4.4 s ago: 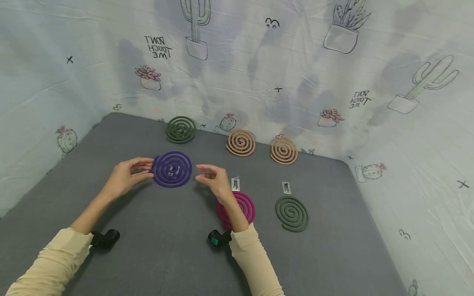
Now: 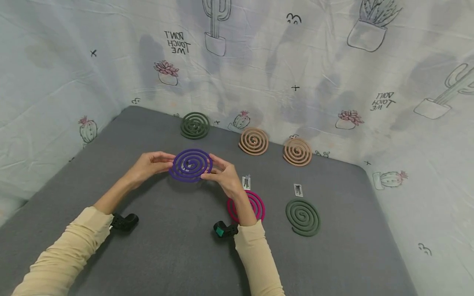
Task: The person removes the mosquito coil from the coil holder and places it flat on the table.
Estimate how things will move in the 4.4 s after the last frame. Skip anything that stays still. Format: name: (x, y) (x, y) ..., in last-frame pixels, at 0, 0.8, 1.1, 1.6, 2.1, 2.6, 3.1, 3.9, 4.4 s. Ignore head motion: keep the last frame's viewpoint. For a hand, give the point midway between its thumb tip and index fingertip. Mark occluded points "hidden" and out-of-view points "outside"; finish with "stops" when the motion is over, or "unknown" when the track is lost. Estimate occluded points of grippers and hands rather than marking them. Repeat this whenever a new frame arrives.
purple mosquito coil: (192, 165) (191, 168) (193, 167) (190, 172) (190, 174) (188, 177) (186, 179) (184, 184) (180, 187)
left hand: (170, 161) (171, 162) (172, 162) (170, 167) (170, 173) (168, 174) (164, 180) (163, 184) (159, 185)
right hand: (203, 165) (202, 170) (202, 170) (201, 173) (202, 176) (200, 178) (200, 181) (196, 186) (192, 188)

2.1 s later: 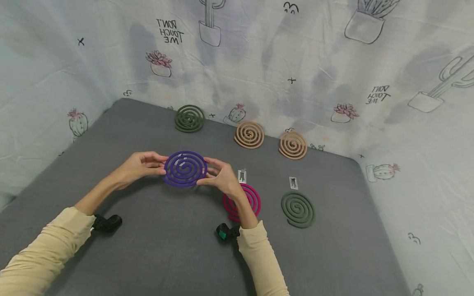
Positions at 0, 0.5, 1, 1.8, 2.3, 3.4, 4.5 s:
purple mosquito coil: (185, 169) (183, 172) (181, 174) (179, 179) (175, 182) stops
left hand: (164, 168) (162, 169) (159, 175) (158, 179) (153, 180) stops
right hand: (197, 171) (195, 173) (195, 175) (191, 181) (187, 183) (185, 186) (182, 187)

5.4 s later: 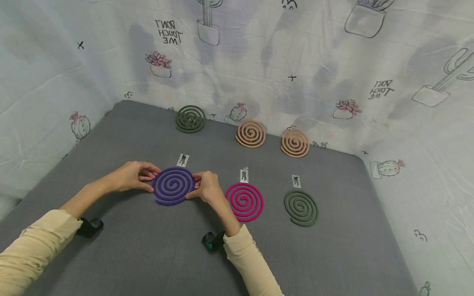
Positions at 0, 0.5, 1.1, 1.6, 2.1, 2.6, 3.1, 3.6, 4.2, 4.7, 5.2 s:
left hand: (152, 183) (150, 145) (160, 119) (167, 118) (172, 120) (176, 120) (177, 120) (178, 119) (177, 117) (177, 119) (177, 122)
right hand: (185, 188) (202, 157) (208, 119) (204, 121) (201, 122) (201, 123) (202, 123) (203, 122) (203, 120) (204, 122) (204, 124)

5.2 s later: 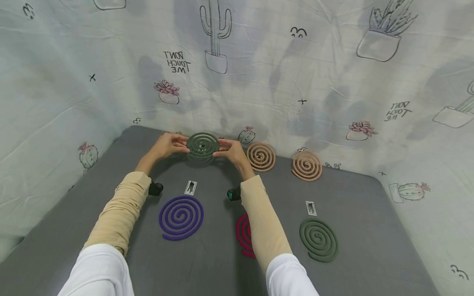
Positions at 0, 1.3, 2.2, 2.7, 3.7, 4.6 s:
dark green mosquito coil: (202, 146) (200, 156) (198, 161) (199, 164) stops
left hand: (185, 145) (183, 154) (183, 159) stops
right hand: (212, 147) (211, 156) (209, 163) stops

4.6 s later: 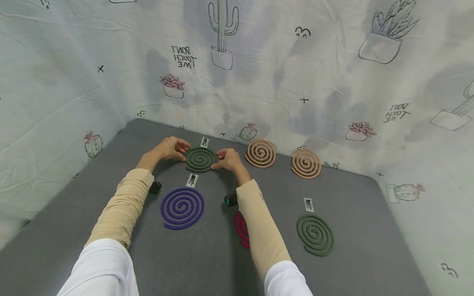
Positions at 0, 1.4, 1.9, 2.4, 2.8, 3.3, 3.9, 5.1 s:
left hand: (183, 154) (239, 145) (246, 147) (248, 147) (248, 148) (247, 148) (249, 149) (250, 152)
right hand: (211, 160) (267, 150) (278, 159) (274, 158) (272, 158) (271, 157) (274, 157) (277, 162)

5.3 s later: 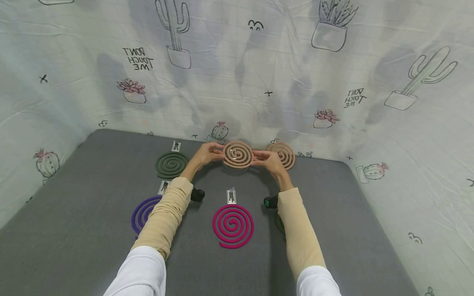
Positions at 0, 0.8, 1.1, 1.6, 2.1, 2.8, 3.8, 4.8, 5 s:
tan mosquito coil: (238, 155) (236, 161) (235, 163) (236, 165) (236, 168) (234, 170) stops
left hand: (222, 152) (220, 159) (221, 160) (222, 163) (220, 166) stops
right hand: (249, 158) (249, 164) (247, 165) (247, 167) (248, 170) (245, 171) stops

